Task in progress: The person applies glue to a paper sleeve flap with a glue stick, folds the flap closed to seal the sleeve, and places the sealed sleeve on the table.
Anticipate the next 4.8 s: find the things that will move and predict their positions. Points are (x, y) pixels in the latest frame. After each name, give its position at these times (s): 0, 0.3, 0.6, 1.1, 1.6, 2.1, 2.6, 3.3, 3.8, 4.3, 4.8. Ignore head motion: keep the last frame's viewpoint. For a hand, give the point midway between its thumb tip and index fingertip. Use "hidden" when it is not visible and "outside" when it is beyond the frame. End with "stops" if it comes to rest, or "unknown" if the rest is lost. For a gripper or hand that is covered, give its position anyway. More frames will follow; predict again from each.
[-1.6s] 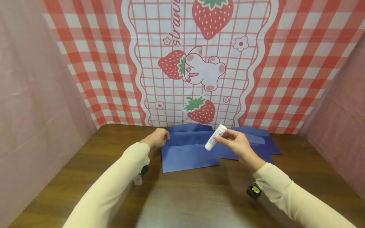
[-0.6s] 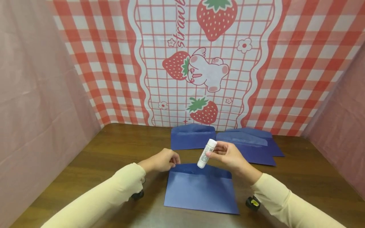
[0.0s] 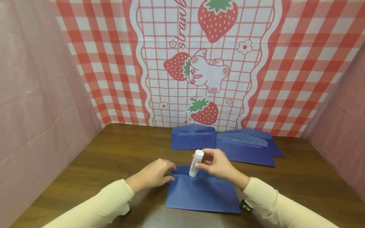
white glue stick: (196, 163) (187, 166) (178, 167) (174, 167) (179, 167) (187, 168) (197, 169) (213, 170) (220, 171) (229, 172) (228, 171)
left hand: (178, 174) (175, 193) (177, 195) (177, 196) (176, 196) stops
right hand: (197, 161) (189, 165) (179, 166) (176, 167) (180, 168) (189, 168) (198, 169) (213, 169) (221, 170) (229, 171) (229, 171)

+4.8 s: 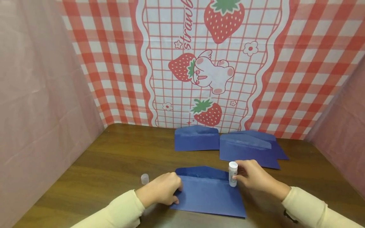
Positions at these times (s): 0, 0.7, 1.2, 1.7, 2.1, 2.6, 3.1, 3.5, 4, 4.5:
white glue stick: (233, 174) (202, 167) (181, 171) (182, 171) (186, 172) (196, 174) (209, 174) (218, 175) (223, 175) (231, 176)
right hand: (234, 173) (204, 167) (184, 171) (184, 171) (189, 172) (198, 173) (211, 173) (218, 174) (225, 174) (232, 175)

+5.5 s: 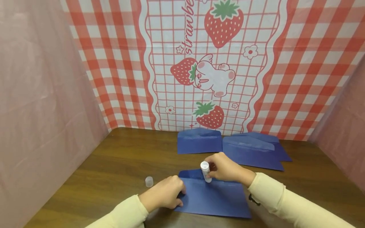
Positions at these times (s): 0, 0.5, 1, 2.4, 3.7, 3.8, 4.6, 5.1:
white glue stick: (206, 172) (183, 171) (186, 171) (206, 173) (228, 174) (230, 175) (234, 175) (219, 173)
right hand: (208, 172) (184, 172) (188, 172) (208, 172) (229, 175) (230, 175) (235, 177) (221, 174)

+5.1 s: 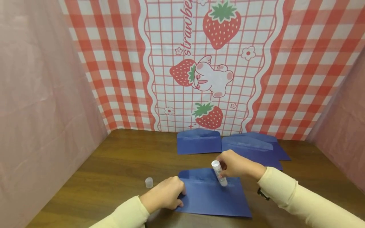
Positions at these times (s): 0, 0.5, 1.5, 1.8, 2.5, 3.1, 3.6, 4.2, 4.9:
white glue stick: (219, 173) (194, 174) (183, 174) (187, 175) (198, 176) (210, 176) (219, 177) (230, 177) (233, 160)
right hand: (221, 174) (196, 174) (185, 175) (189, 174) (199, 175) (212, 176) (220, 178) (230, 178) (235, 158)

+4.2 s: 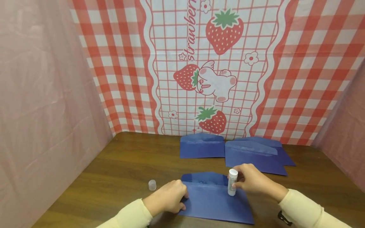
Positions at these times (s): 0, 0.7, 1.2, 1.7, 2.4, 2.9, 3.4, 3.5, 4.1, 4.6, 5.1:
white glue stick: (232, 182) (236, 165) (228, 158) (224, 164) (221, 168) (228, 185) (227, 186) (227, 186) (226, 186) (231, 184) (234, 186)
right hand: (233, 183) (238, 162) (226, 152) (220, 160) (218, 164) (223, 180) (224, 181) (224, 182) (224, 182) (229, 181) (231, 183)

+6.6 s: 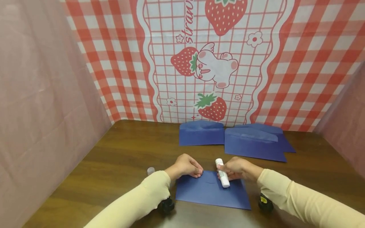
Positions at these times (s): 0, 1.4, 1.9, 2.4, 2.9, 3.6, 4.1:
blue paper envelope: (212, 189) (212, 189) (212, 188) (204, 175) (157, 134) (143, 145) (149, 145)
white glue stick: (222, 173) (225, 162) (246, 155) (252, 155) stops
left hand: (206, 171) (199, 170) (193, 176) (187, 160) (145, 130) (128, 145) (166, 133)
right hand: (221, 170) (224, 157) (246, 148) (253, 148) stops

